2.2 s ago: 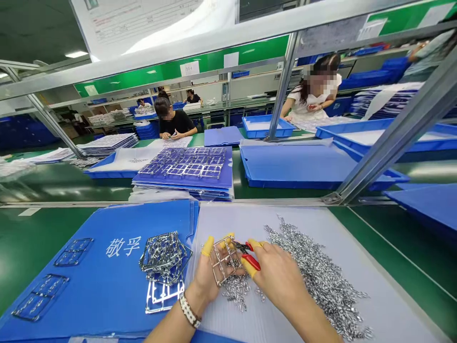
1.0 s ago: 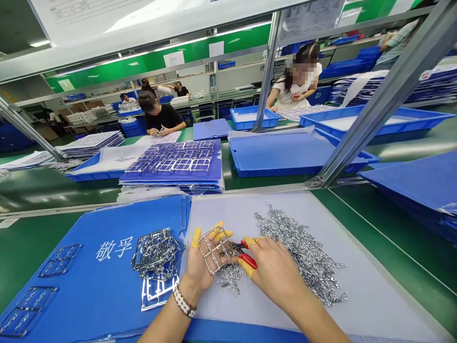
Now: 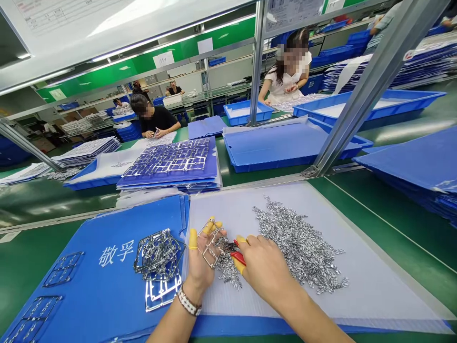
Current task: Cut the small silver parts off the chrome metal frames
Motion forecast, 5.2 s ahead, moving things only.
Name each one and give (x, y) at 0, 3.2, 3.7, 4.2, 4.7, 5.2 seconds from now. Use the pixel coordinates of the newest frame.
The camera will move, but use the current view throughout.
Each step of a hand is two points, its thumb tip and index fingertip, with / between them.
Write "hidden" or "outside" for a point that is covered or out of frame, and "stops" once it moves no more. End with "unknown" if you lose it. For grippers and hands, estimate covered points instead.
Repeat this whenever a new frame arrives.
red-handled cutting pliers: (236, 252) hidden hidden (225, 248) (226, 247) (235, 240)
chrome metal grid frame: hidden (137, 236) (217, 241) stops
left hand: (196, 225)/(215, 220) (98, 227)/(129, 206) (202, 220)/(215, 209) (204, 221)/(218, 213) (213, 228)/(216, 215) (207, 223)/(221, 218)

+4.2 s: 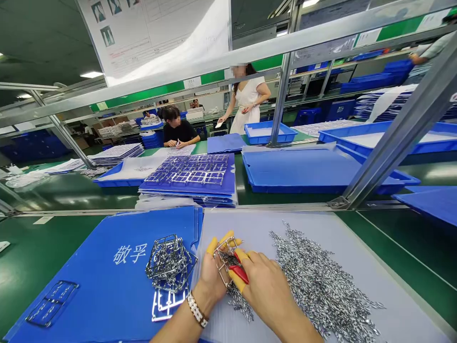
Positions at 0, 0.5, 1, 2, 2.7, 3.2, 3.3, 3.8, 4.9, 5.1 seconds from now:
red-handled cutting pliers: (238, 270) (239, 269) (249, 264) (246, 260) (255, 270) (253, 274) (252, 274) (249, 281) (256, 258) (260, 250)
chrome metal grid frame: (227, 263) (228, 262) (230, 261) (230, 260) (230, 260) (229, 262) (230, 261) (227, 257) (239, 261) (237, 259)
left hand: (219, 236)/(233, 231) (228, 245)/(231, 233) (222, 240)/(237, 237) (221, 240)/(234, 236) (219, 238)/(235, 236) (218, 238)/(235, 237) (219, 239)/(235, 238) (214, 236)/(229, 233) (234, 257)/(237, 240) (252, 282)/(245, 243)
right hand: (239, 268)/(235, 254) (240, 270)/(237, 252) (249, 265)/(248, 252) (247, 260)/(248, 254) (256, 269)/(256, 260) (256, 274)/(256, 266) (254, 273)/(255, 264) (251, 280)/(251, 267) (246, 257)/(243, 254) (247, 251)/(247, 244)

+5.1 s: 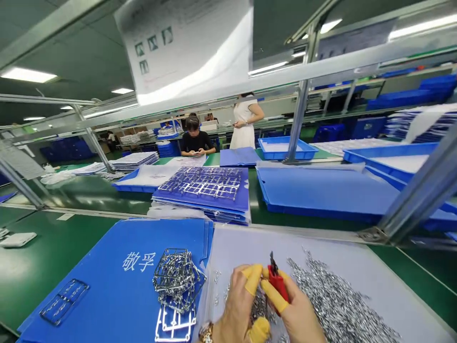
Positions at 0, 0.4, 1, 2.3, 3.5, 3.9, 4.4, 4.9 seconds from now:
red-handled cutting pliers: (276, 279) (244, 324) (254, 294) (262, 290) (259, 299) (260, 303) (249, 307) (287, 322)
chrome metal grid frame: (249, 285) (245, 280) (241, 286) (243, 289) (241, 285) (237, 282) (237, 281) (243, 284)
left hand: (267, 317)/(260, 269) (222, 254)/(246, 252) (227, 256)/(244, 254) (232, 260)/(251, 260) (227, 257)/(246, 261) (221, 254)/(240, 257) (222, 255)/(240, 257) (231, 259)/(248, 258)
right hand: (261, 278)/(260, 269) (255, 315)/(237, 300) (252, 296)/(252, 279) (262, 290)/(266, 281) (261, 301)/(267, 296) (263, 305)/(265, 297) (257, 311)/(254, 301) (284, 321)/(279, 298)

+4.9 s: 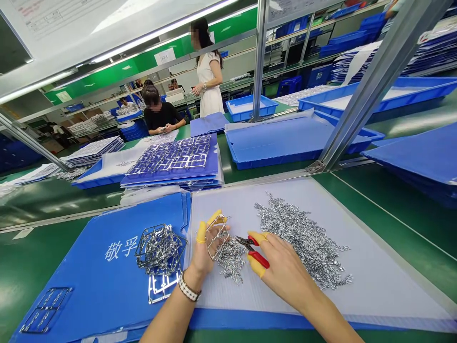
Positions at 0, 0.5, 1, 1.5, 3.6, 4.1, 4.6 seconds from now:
red-handled cutting pliers: (253, 250) (261, 254) (246, 247) (256, 252) hidden (240, 257) (236, 251)
chrome metal grid frame: hidden hidden hidden hidden (120, 265) (220, 242) (208, 243)
left hand: (204, 219)/(220, 214) (170, 231)/(171, 205) (196, 247)/(201, 238) (226, 250)/(227, 255) (90, 256)/(127, 231) (211, 221)/(230, 218) (206, 232)/(202, 213)

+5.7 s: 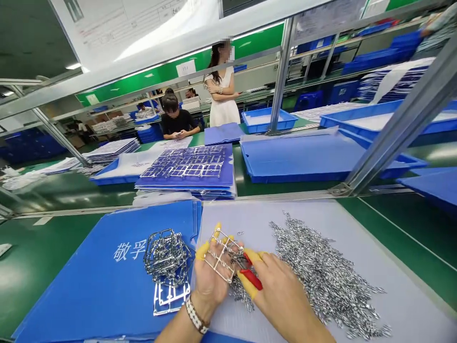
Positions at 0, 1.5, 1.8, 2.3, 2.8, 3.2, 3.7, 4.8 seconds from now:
red-handled cutting pliers: (248, 272) (238, 271) (244, 259) (243, 258) (253, 266) (247, 267) (245, 275) (239, 278)
right hand: (247, 269)/(244, 251) (243, 273)/(239, 261) (245, 260)/(246, 249) (245, 259)/(245, 250) (253, 266)/(255, 258) (250, 267)/(252, 260) (247, 275)/(248, 264) (245, 278)/(241, 268)

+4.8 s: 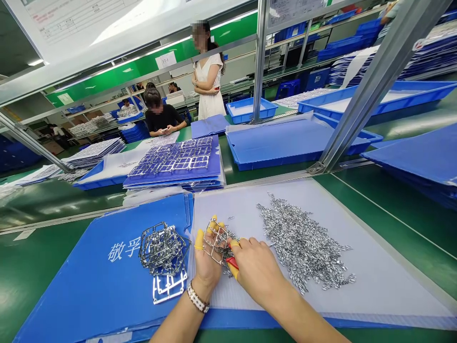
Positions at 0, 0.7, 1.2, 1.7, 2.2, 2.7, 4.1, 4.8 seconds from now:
red-handled cutting pliers: (231, 257) (249, 234) (229, 260) (228, 247) (236, 239) (238, 242) (232, 258) hidden
left hand: (202, 226)/(215, 217) (223, 243)/(213, 217) (204, 222)/(217, 214) (207, 225)/(218, 216) (207, 225)/(225, 219) (206, 224)/(224, 220) (200, 224)/(217, 218) (213, 242)/(225, 223)
right hand: (237, 256)/(232, 249) (237, 235)/(235, 230) (226, 260)/(219, 244) (227, 250)/(230, 243) (236, 240)/(240, 234) (240, 242)/(243, 237) (233, 258)/(233, 251) unknown

